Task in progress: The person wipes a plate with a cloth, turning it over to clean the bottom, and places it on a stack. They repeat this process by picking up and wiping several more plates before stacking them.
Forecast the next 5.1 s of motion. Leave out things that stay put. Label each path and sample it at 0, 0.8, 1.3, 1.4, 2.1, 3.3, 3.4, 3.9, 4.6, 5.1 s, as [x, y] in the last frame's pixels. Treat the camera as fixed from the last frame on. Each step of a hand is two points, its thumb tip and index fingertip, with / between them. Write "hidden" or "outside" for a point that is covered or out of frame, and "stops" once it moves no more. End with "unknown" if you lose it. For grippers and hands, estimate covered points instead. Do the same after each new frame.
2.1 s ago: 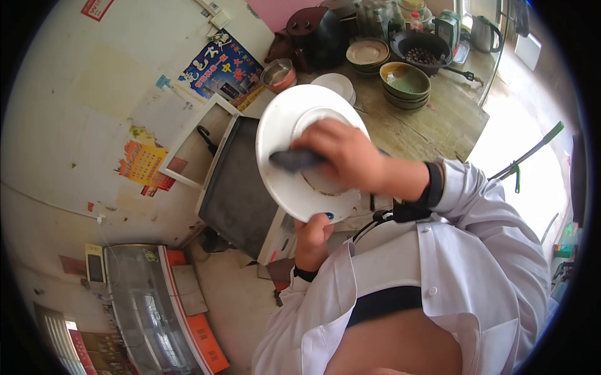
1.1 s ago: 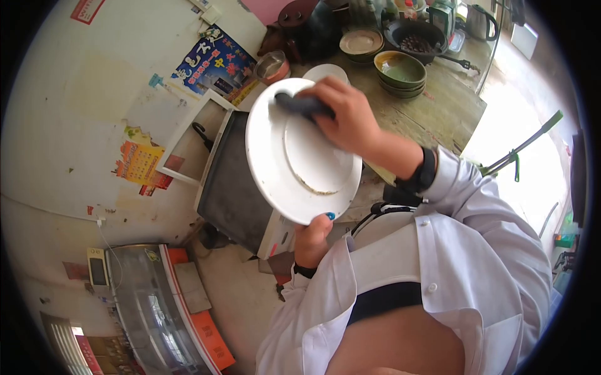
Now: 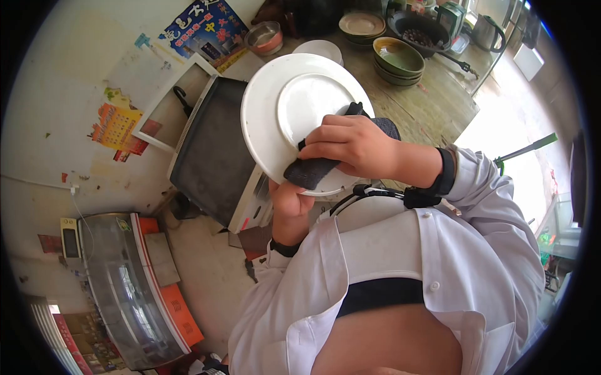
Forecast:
large white plate: [308, 124] [308, 128] [304, 121] [303, 124] [293, 125] [267, 124] [268, 125] [274, 128] [266, 139] [263, 126]
dark gray cloth: [321, 162] [307, 158] [305, 161] [310, 168] [305, 166] [298, 156] [299, 162] [322, 182] [371, 111] [321, 183]
left hand: [304, 181]/[293, 135] [307, 186]/[297, 140] [304, 182]/[292, 141] [301, 183]/[289, 141] [296, 181]/[287, 139] [267, 172]/[255, 133] [263, 169]/[257, 140] [255, 171]/[253, 140] [230, 192]/[226, 152] [246, 185]/[243, 144]
right hand: [340, 157]/[313, 151] [331, 154]/[303, 142] [329, 154]/[302, 144] [335, 159]/[308, 150] [330, 154]/[301, 148] [322, 160]/[304, 141] [322, 164]/[304, 146] [342, 179]/[322, 179] [369, 96]/[367, 80] [334, 184]/[322, 169]

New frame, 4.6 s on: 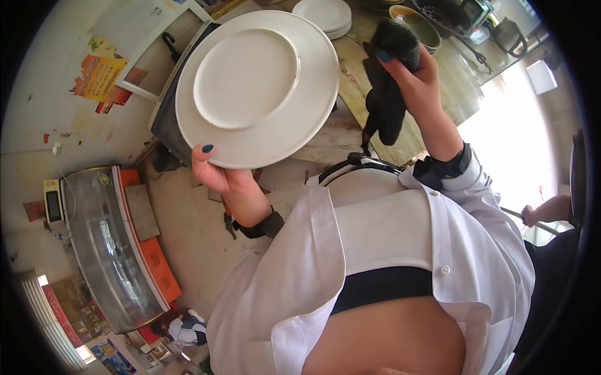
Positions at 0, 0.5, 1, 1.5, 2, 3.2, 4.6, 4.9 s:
large white plate: [257, 89] [255, 73] [280, 77] [278, 76] [291, 83] hidden [318, 89] [314, 81]
dark gray cloth: [390, 75] [320, 149] [359, 25] [310, 167] [347, 64] hidden [319, 114] [345, 134]
left hand: [208, 150]/[206, 102] [228, 143]/[229, 93] [243, 158]/[247, 103] [259, 138]/[266, 105] [260, 148]/[260, 101] [260, 149]/[258, 132] [308, 138]/[308, 97] [296, 131]/[296, 84]
right hand: [391, 58]/[390, 39] [334, 152]/[323, 133] [361, 31]/[362, 9] [330, 174]/[316, 154] [357, 73]/[358, 54] [287, 140]/[275, 121] [336, 119]/[318, 99] [364, 135]/[345, 121]

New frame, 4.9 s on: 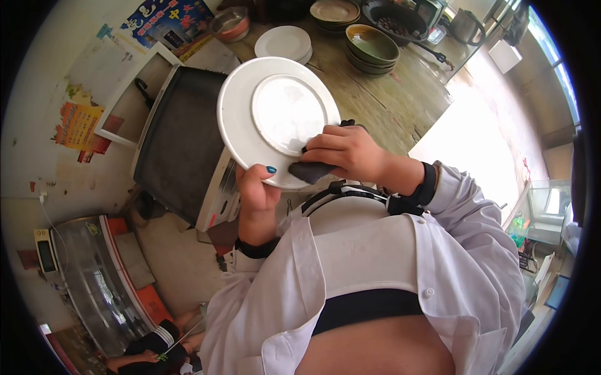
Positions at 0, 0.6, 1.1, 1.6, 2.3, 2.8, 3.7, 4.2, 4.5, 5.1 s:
large white plate: [279, 122] [271, 119] [279, 120] [305, 126] [309, 113] [280, 104] [261, 95] [232, 91] [229, 81] [234, 82]
dark gray cloth: [316, 167] [387, 107] [374, 100] [327, 80] [291, 142] [328, 157] [366, 96] [324, 105] [312, 126] [340, 88]
left hand: [269, 172]/[264, 127] [241, 170]/[237, 131] [226, 156]/[245, 126] [266, 145]/[290, 121] [257, 144]/[289, 116] [221, 140]/[247, 108] [178, 152]/[200, 115] [185, 155]/[196, 122] [185, 154]/[194, 122] [185, 148]/[198, 119]
right hand: [334, 164]/[313, 155] [427, 63]/[385, 57] [411, 53]/[364, 58] [323, 68]/[325, 62] [295, 149]/[286, 131] [336, 176]/[327, 160] [350, 80]/[345, 76] [329, 119]/[334, 99] [323, 134]/[323, 111] [343, 104]/[351, 82]

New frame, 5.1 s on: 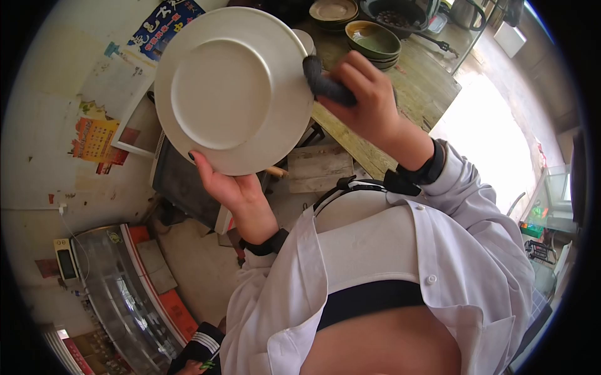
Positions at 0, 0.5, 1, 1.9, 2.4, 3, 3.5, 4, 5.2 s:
large white plate: [234, 91] [240, 89] [265, 83] [286, 44] [284, 41] [290, 68] [296, 63] [300, 77] [324, 87]
dark gray cloth: [329, 86] [311, 118] [389, 134] [440, 177] [432, 159] [365, 99] [372, 118] [427, 72] [306, 103]
left hand: [194, 153]/[204, 127] [204, 151]/[214, 122] [249, 87]/[250, 84] [294, 56]/[299, 47] [287, 54]/[293, 43] [268, 106]/[282, 98] [220, 112]/[251, 83] [241, 106]/[264, 81] [268, 104]/[293, 85]
right hand: [334, 102]/[338, 79] [322, 126]/[316, 103] [389, 137]/[392, 123] [449, 166]/[453, 166] [441, 145]/[445, 146] [357, 77]/[349, 75] [369, 79]/[359, 77] [462, 28]/[449, 24] [321, 106]/[312, 91]

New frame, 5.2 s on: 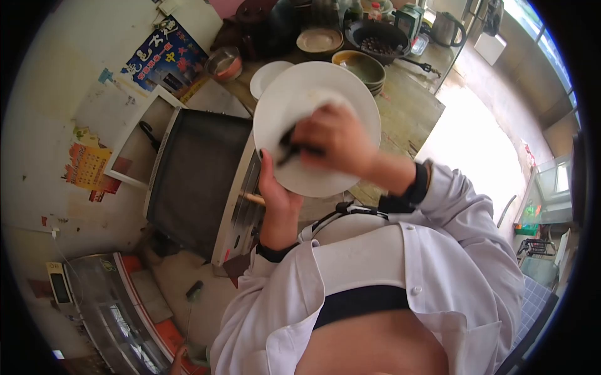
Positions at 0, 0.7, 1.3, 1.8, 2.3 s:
large white plate: [316, 128] [321, 130] [326, 127] [304, 129] [306, 136]
dark gray cloth: [300, 145] [321, 132] [306, 170] [325, 169] [341, 163]
left hand: [266, 147]/[288, 127] [265, 151]/[291, 130] [264, 149]/[293, 126] [247, 153]/[267, 129] [263, 139]/[279, 127]
right hand: [315, 147]/[306, 134] [333, 139]/[328, 125] [321, 179]/[316, 164] [338, 179]/[333, 167] [349, 169]/[344, 157]

